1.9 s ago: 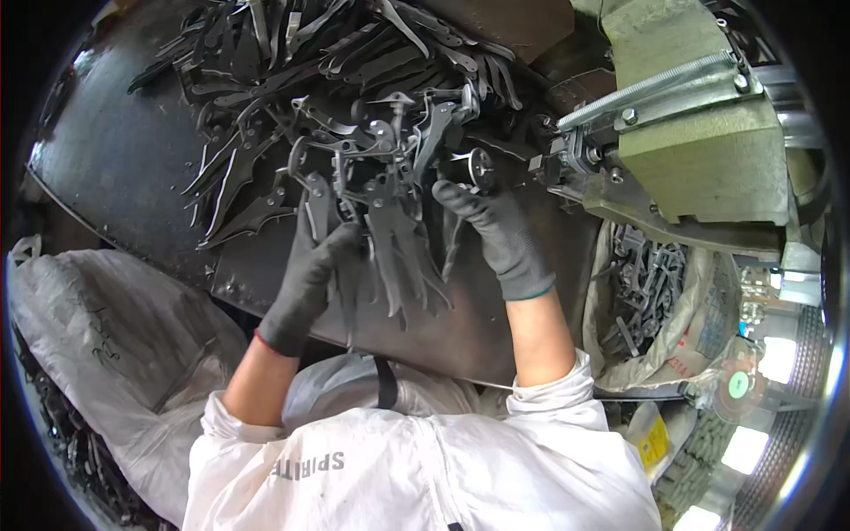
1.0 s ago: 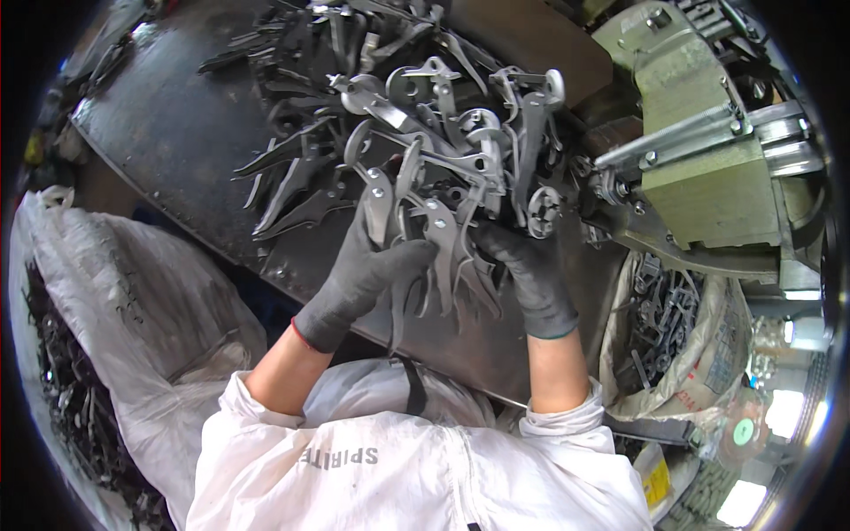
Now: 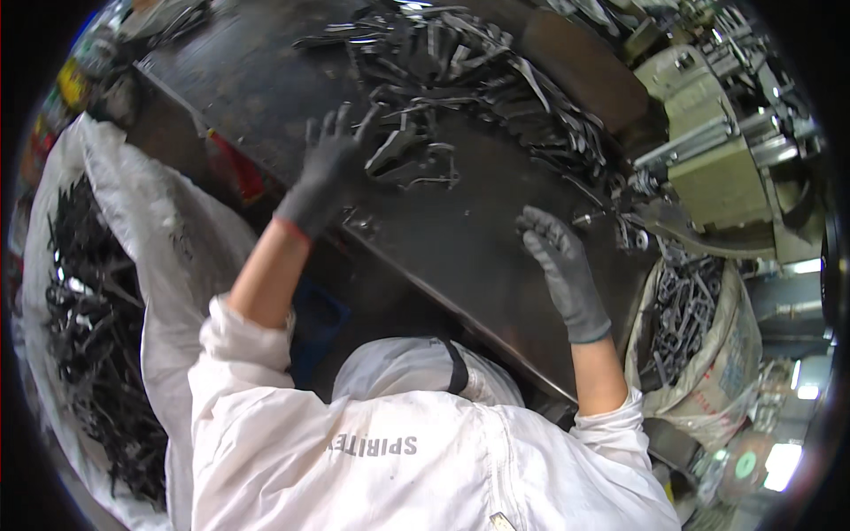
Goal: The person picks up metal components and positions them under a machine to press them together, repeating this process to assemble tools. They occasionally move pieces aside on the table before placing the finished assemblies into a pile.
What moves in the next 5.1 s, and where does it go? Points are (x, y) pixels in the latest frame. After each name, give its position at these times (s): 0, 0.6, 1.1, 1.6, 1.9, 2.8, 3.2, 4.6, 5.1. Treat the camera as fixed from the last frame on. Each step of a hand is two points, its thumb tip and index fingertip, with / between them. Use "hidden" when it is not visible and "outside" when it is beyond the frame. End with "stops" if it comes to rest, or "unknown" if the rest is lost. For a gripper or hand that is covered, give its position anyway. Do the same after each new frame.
small bunch of steel clamps: (412, 153) (409, 118) (104, 263) hidden hidden hidden hidden hidden hidden
steel clamp handle: hidden hidden hidden hidden (538, 159) (611, 233) (592, 233) (622, 244) (622, 244)
steel C-shaped clamp jaw: hidden hidden hidden hidden (645, 251) (650, 249) (630, 244) (604, 201) (604, 201)
left hand: (383, 171)/(366, 96) (377, 153)/(370, 109) (130, 157)/(140, 130) (554, 186)/(561, 157) (526, 177)/(528, 156) (605, 216)/(599, 225) (589, 220)/(580, 234) (573, 235)/(567, 231) (587, 218)/(573, 227)
right hand: (531, 238)/(531, 212) (559, 266)/(553, 254) (565, 269)/(559, 255) (634, 231)/(638, 222) (630, 238)/(628, 233) (623, 239)/(619, 231) (599, 237)/(599, 227) (653, 257)/(653, 248) (630, 281)/(630, 272)

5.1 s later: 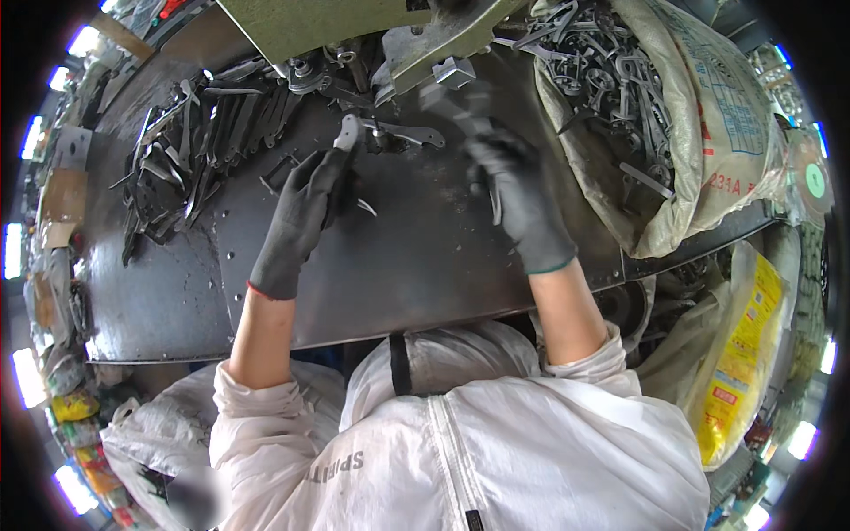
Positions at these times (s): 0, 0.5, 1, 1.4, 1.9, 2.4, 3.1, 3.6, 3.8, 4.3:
steel clamp handle: (340, 157) (344, 149) (339, 149) (360, 154) (377, 174) (353, 249) stops
steel C-shaped clamp jaw: (471, 133) (401, 124) (383, 131) (390, 119) (398, 133) (284, 190) stops
steel clamp handle: hidden hidden hidden (250, 95) (229, 135) (348, 181) (363, 158) (357, 144) (357, 150) (358, 163)
steel C-shaped clamp jaw: hidden hidden hidden hidden hidden (508, 45) (421, 138) (396, 121) (391, 125) (391, 136)
left hand: (342, 157)/(354, 171) (355, 136)/(371, 137) (349, 144)/(356, 144) (273, 89)/(269, 81) (238, 140)/(243, 121) (363, 192)/(364, 189) (363, 146)/(376, 150) (360, 130)/(377, 138) (369, 123)/(383, 138) (368, 142)/(376, 148)
right hand: (478, 145)/(475, 130) (399, 125)/(393, 120) (398, 138)/(392, 133) (410, 140)/(407, 134) (404, 151)/(402, 146) (471, 63)/(476, 57) (411, 133)/(400, 130) (400, 132)/(388, 119) (400, 134)/(391, 120) (397, 143)/(391, 134)

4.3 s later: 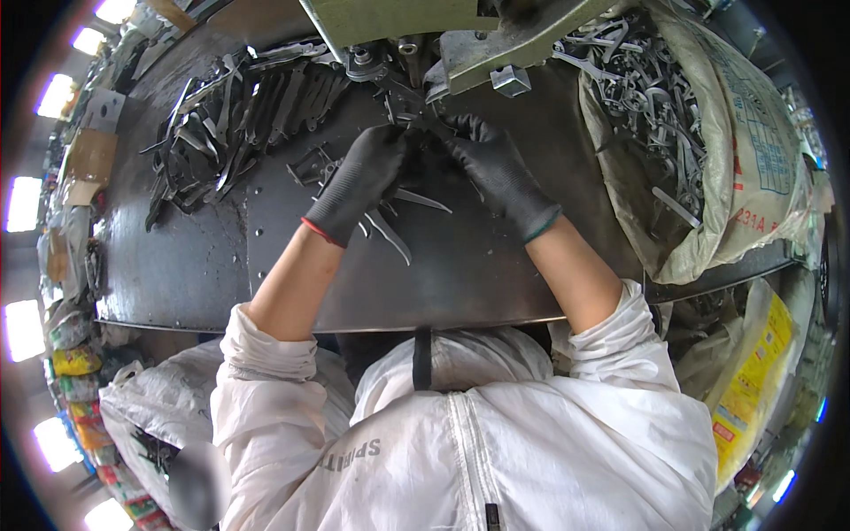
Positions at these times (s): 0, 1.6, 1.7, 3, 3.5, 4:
steel clamp handle: (405, 157) (378, 240) stops
steel C-shaped clamp jaw: (442, 135) (360, 205) stops
steel clamp handle: hidden (262, 93) (267, 90) (325, 124) (281, 109) (297, 112)
steel C-shaped clamp jaw: hidden hidden hidden (503, 120) (486, 126) (503, 128)
left hand: (414, 138)/(421, 144) (267, 113)/(258, 96) (270, 111)/(260, 93) (322, 109)/(332, 131) (307, 124)/(278, 127) (299, 111)/(294, 117)
right hand: (443, 142)/(438, 132) (526, 135)/(530, 125) (566, 131)/(576, 128) (506, 146)/(515, 108) (497, 161)/(501, 132) (508, 159)/(508, 130)

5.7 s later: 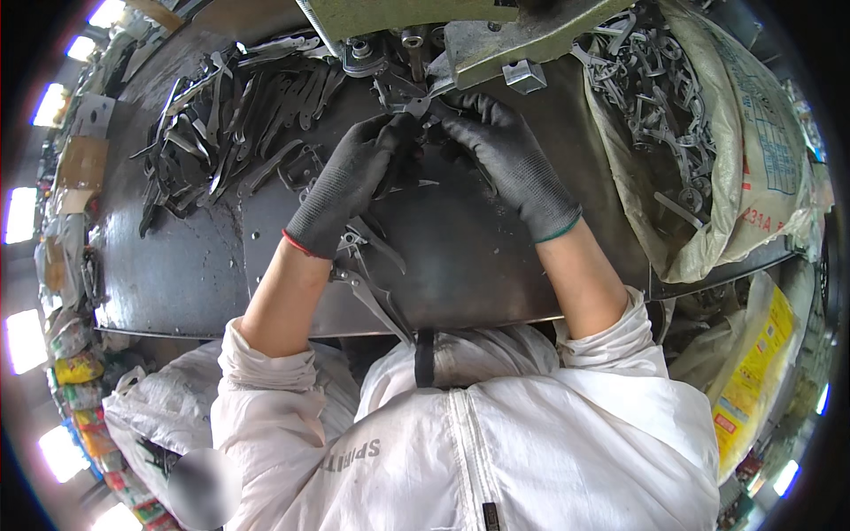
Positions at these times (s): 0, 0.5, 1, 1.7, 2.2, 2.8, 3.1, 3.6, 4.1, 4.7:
steel clamp handle: (377, 305) (377, 305) (377, 305) (377, 305) (377, 305) (377, 305) (377, 305) (345, 346) (286, 234) (286, 234)
steel C-shaped clamp jaw: (345, 259) (345, 259) (345, 259) (345, 259) hidden hidden hidden (310, 312) (308, 336) (308, 336)
steel clamp handle: (401, 139) (406, 142) (401, 160) (431, 174) (326, 219) stops
steel C-shaped clamp jaw: (449, 117) (449, 118) (440, 131) (451, 134) (263, 207) stops
steel clamp handle: hidden hidden hidden (252, 155) (395, 169) (400, 138) (402, 138) (399, 163) (412, 167) (383, 164)
steel C-shaped clamp jaw: hidden hidden hidden hidden (613, 107) (493, 99) (455, 126) (442, 126) (438, 124) (433, 132)
left hand: (406, 123)/(421, 130) (409, 121)/(424, 134) (370, 129)/(372, 129) (254, 153)/(264, 138) (415, 193)/(417, 180) (389, 133)/(405, 144) (404, 118)/(417, 125) (352, 314)/(362, 268) (265, 156)/(258, 140) (250, 122)/(237, 120)
right hand: (445, 114)/(436, 107) (446, 126)/(443, 108) (446, 137)/(444, 123) (451, 150)/(445, 140) (590, 126)/(604, 102) (502, 113)/(498, 97) (451, 122)/(439, 116) (449, 137)/(445, 129) (453, 139)/(448, 134) (437, 147)/(434, 138)

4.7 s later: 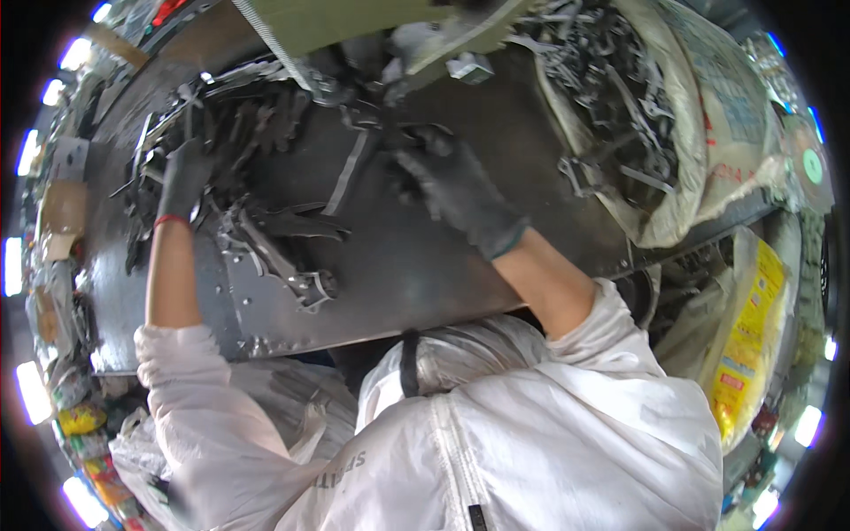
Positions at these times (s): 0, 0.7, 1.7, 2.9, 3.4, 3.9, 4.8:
steel clamp handle: (348, 173) (362, 242) stops
steel C-shaped clamp jaw: (392, 137) (328, 184) (328, 184) (328, 184) (328, 184) hidden hidden
steel clamp handle: (190, 133) (181, 142) (361, 150) (396, 176) (370, 153) (344, 188) (301, 256)
steel C-shaped clamp jaw: (587, 173) (575, 170) (405, 124) (397, 131) (394, 122) hidden hidden
steel clamp handle: hidden hidden hidden (195, 147) (430, 156) (364, 170) (361, 150)
steel C-shaped clamp jaw: hidden hidden hidden hidden hidden (626, 112) (427, 100)
left hand: (220, 151)/(208, 151) (191, 149)/(184, 142) (358, 146)/(374, 146) (174, 140)/(180, 137) (412, 157)/(426, 157) (363, 164)/(371, 173) (362, 136)/(369, 134)
right hand: (396, 150)/(394, 142) (601, 161)/(594, 151) (405, 119)/(398, 120) (409, 145)/(405, 141) (413, 155)/(404, 139) (623, 108)/(621, 123) (436, 106)/(437, 98)

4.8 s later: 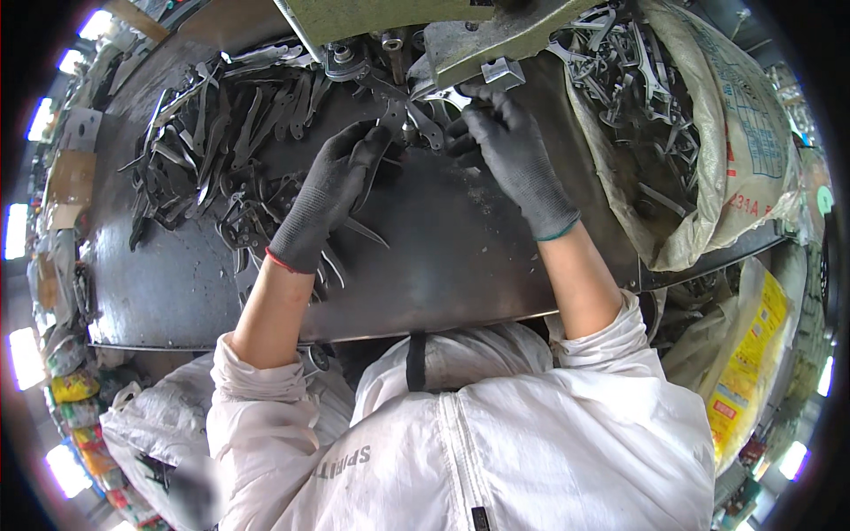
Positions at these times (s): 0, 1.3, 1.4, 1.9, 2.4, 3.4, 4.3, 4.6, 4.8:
steel clamp handle: hidden (256, 351) (238, 320) (261, 274) stops
steel C-shaped clamp jaw: (316, 357) (280, 345) (242, 299) (247, 220) stops
steel clamp handle: (381, 149) (392, 175) (416, 174) (351, 162) (371, 222) stops
steel C-shaped clamp jaw: (452, 101) (411, 123) (420, 122) (391, 117) (331, 173) stops
steel clamp handle: hidden hidden hidden (216, 131) (243, 107) (385, 143) (400, 175) (393, 179) (380, 164)
steel C-shaped clamp jaw: hidden hidden hidden hidden hidden (429, 120) (417, 126) (412, 132) (420, 128)
steel clamp handle: hidden hidden hidden hidden hidden hidden (251, 113) (222, 118) (220, 112)
left hand: (382, 133)/(389, 130) (279, 342)/(272, 323) (257, 314)/(251, 308) (231, 135)/(225, 130) (246, 116)/(232, 114) (385, 135)/(400, 137) (252, 121)/(253, 116) (239, 119)/(230, 110) (226, 125)/(213, 122)
right hand: (462, 108)/(462, 100) (427, 139)/(426, 134) (429, 142)/(427, 137) (408, 151)/(409, 136) (452, 138)/(447, 104) (423, 126)/(418, 115) (425, 139)/(424, 140) (425, 149)/(422, 142) (426, 149)/(424, 140)

